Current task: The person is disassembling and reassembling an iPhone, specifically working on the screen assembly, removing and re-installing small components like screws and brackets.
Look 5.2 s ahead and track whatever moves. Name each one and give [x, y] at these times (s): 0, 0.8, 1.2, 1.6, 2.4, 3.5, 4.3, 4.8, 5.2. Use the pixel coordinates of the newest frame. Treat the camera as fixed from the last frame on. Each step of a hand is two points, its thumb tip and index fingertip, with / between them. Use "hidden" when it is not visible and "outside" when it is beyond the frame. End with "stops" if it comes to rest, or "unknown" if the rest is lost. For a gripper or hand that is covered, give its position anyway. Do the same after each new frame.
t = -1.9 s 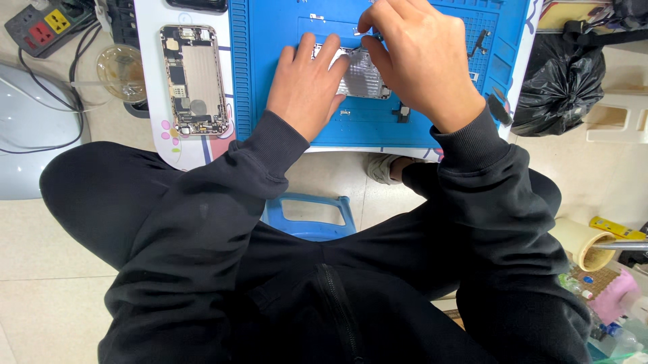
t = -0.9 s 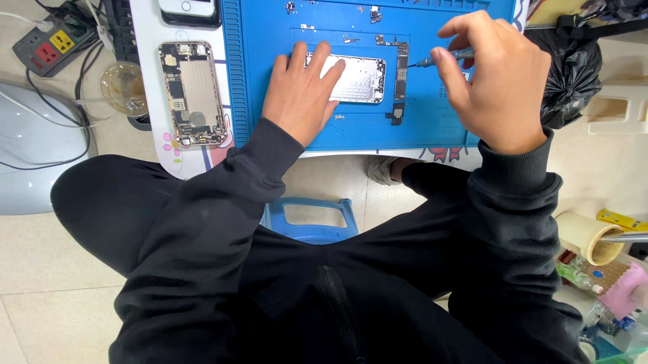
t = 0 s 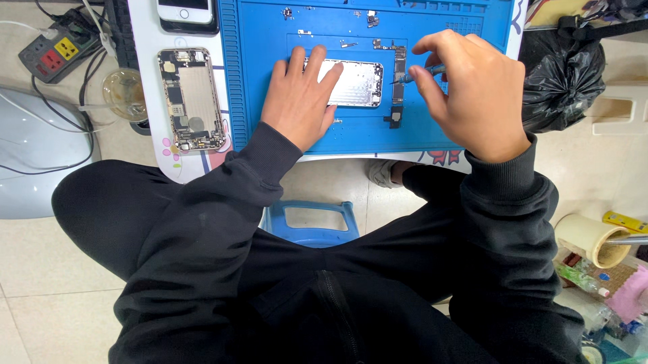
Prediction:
blue precision screwdriver: [429, 72] [426, 73] [463, 63] [491, 65] [524, 31] [488, 39] [440, 83] [431, 77] [419, 67]
black flex cable component: hidden hidden hidden hidden hidden outside [380, 46] [383, 68] [379, 75]
left hand: [334, 105]/[335, 64] [334, 106]/[326, 68] [334, 105]/[333, 64] [335, 104]/[333, 63] [332, 84]/[318, 55] outside [365, 51]/[363, 59] [373, 74]/[373, 77] [367, 88]/[362, 89]
right hand: [418, 65]/[421, 53] [413, 70]/[417, 54] [441, 54]/[453, 44] [470, 54]/[490, 46] [513, 20]/[498, 27] [476, 24]/[470, 35] [397, 84]/[416, 29] [408, 69]/[388, 62] [381, 73]/[384, 47]

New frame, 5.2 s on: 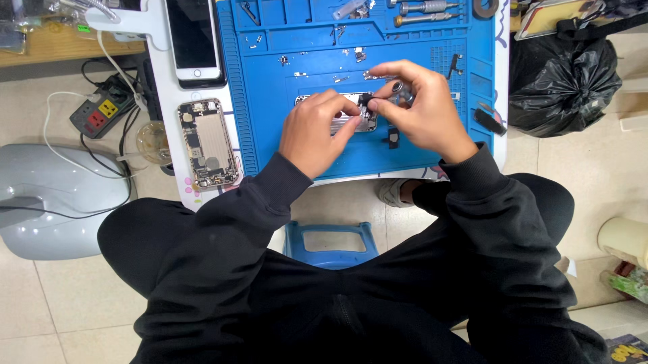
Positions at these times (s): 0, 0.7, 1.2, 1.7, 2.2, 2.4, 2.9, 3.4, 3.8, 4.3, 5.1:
blue precision screwdriver: [401, 93] [393, 90] [387, 90] [384, 90] [381, 94] [380, 94] [379, 94] [377, 92] [378, 92] [383, 92] [391, 91]
left hand: [357, 117]/[352, 118] [346, 125]/[342, 119] [333, 129]/[338, 137] [354, 145]/[354, 113] [361, 145]/[357, 113] [361, 145]/[358, 115] [360, 144]/[359, 115] [361, 144]/[361, 112] [364, 147]/[366, 112] [367, 145]/[365, 109] [366, 146]/[369, 107]
right hand: [367, 103]/[366, 80] [366, 98]/[369, 98] [361, 100]/[370, 100] [364, 98]/[372, 98] [364, 99]/[368, 99] [365, 100]/[369, 99] [366, 100]/[370, 100] [366, 99]/[370, 99] [364, 99]/[369, 98] [365, 97]/[369, 98] [374, 107]/[382, 104]

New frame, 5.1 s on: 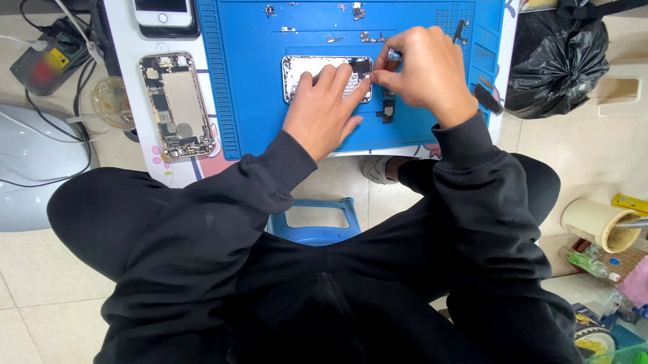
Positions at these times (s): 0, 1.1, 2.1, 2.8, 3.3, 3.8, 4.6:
blue precision screwdriver: [393, 57] [408, 55] [384, 62] [450, 45] [412, 91] [399, 101] [402, 109]
empty silver iPhone housing: [326, 78] [327, 77] [339, 78] [369, 53] [369, 121] [363, 129] [363, 131]
black flex cable component: [359, 69] [361, 68] [365, 69] [388, 12] [369, 74] [362, 87] [364, 90]
left hand: [361, 118]/[368, 73] [362, 118]/[363, 76] [329, 70]/[330, 47] [339, 47]/[342, 39] [364, 87]/[357, 46] [361, 88]/[363, 76] [355, 91]/[361, 79]
right hand: [372, 74]/[382, 71] [394, 70]/[392, 69] [369, 104]/[382, 60] [398, 42]/[417, 0] [384, 77]/[378, 71] [370, 87]/[366, 81] [375, 86]/[368, 87]

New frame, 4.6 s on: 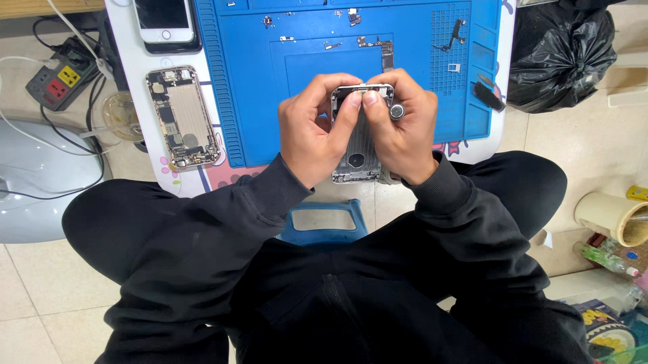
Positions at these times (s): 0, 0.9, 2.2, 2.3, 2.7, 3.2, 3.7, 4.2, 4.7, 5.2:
blue precision screwdriver: [397, 111] [396, 107] [403, 107] [404, 107] [400, 115] [410, 107] [406, 108] [415, 112] stops
black flex cable component: [358, 94] [357, 93] [365, 90] [365, 90] [366, 93] [373, 82] [370, 83] [369, 90] stops
left hand: [349, 96]/[354, 83] [353, 100]/[360, 82] [349, 92]/[361, 71] [349, 91]/[360, 76] [353, 92]/[364, 85] [349, 96]/[364, 62] [354, 93]/[361, 67] [354, 93]/[357, 83] [355, 95]/[357, 85] [355, 99]/[358, 89]
right hand: [369, 90]/[363, 91] [371, 98]/[365, 90] [376, 96]/[376, 91] [375, 95]/[375, 91] [369, 92]/[371, 91] [382, 82]/[384, 84] [380, 87]/[379, 83] [385, 88]/[373, 87] [388, 90]/[375, 87] [389, 94]/[376, 94]

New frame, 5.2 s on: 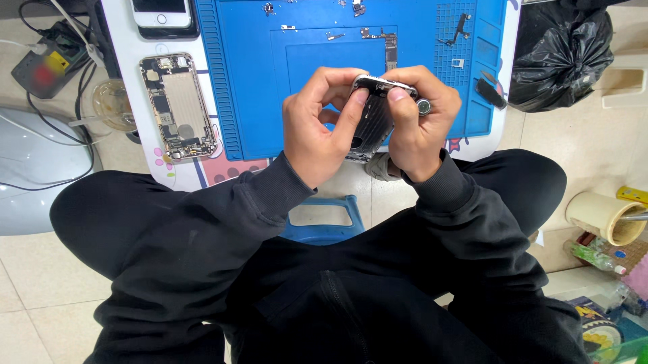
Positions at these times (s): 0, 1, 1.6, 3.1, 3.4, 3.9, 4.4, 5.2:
blue precision screwdriver: [423, 106] [423, 104] [408, 110] [408, 113] [427, 81] [475, 54] [484, 62] [496, 90]
empty silver iPhone housing: [372, 119] [369, 134] [359, 133] [359, 127] [361, 72] [331, 70] [336, 75] [331, 78]
black flex cable component: [378, 88] [377, 96] [367, 93] [368, 86] [386, 43] [359, 53] [362, 63] [365, 64]
left hand: [361, 92]/[364, 82] [369, 96]/[367, 84] [365, 92]/[363, 83] [365, 87]/[366, 74] [386, 114]/[357, 28] [335, 96]/[331, 37] [340, 107]/[338, 50] [326, 113]/[323, 136]
right hand: [396, 88]/[381, 88] [397, 94]/[378, 93] [376, 95]/[368, 88] [380, 89]/[372, 87] [396, 58]/[392, 66] [444, 29]/[420, 28] [515, 29]/[456, 27] [507, 66]/[460, 79]

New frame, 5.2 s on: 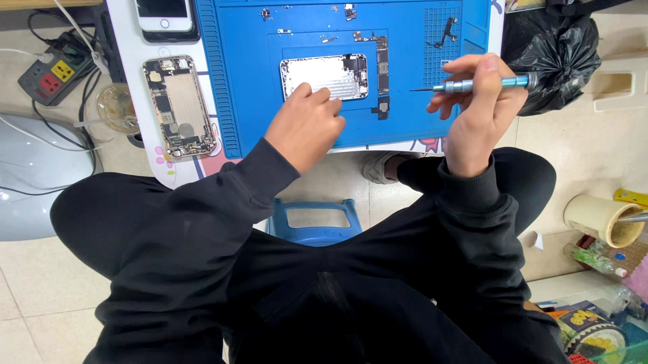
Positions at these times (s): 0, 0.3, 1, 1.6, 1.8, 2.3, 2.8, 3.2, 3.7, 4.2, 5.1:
blue precision screwdriver: [480, 85] [472, 89] [458, 90] [449, 108] [445, 111] [442, 113] [441, 110] [456, 96] [413, 56] [400, 57] [398, 56]
left hand: [323, 114]/[321, 136] [331, 121]/[327, 129] [331, 124]/[329, 128] [367, 92]/[378, 96] [369, 93]/[378, 97] [372, 96]/[380, 100] [373, 97]/[380, 99] [362, 84]/[365, 75] [360, 105]/[361, 81] stops
right hand: [488, 61]/[447, 76] [484, 60]/[437, 82] [464, 64]/[423, 87] [416, 100]/[420, 101] [410, 100]/[416, 99] [405, 98]/[411, 101] [401, 98]/[406, 100] [426, 83]/[423, 86] [389, 50]/[390, 59] [379, 53]/[382, 61] [377, 52]/[380, 64]

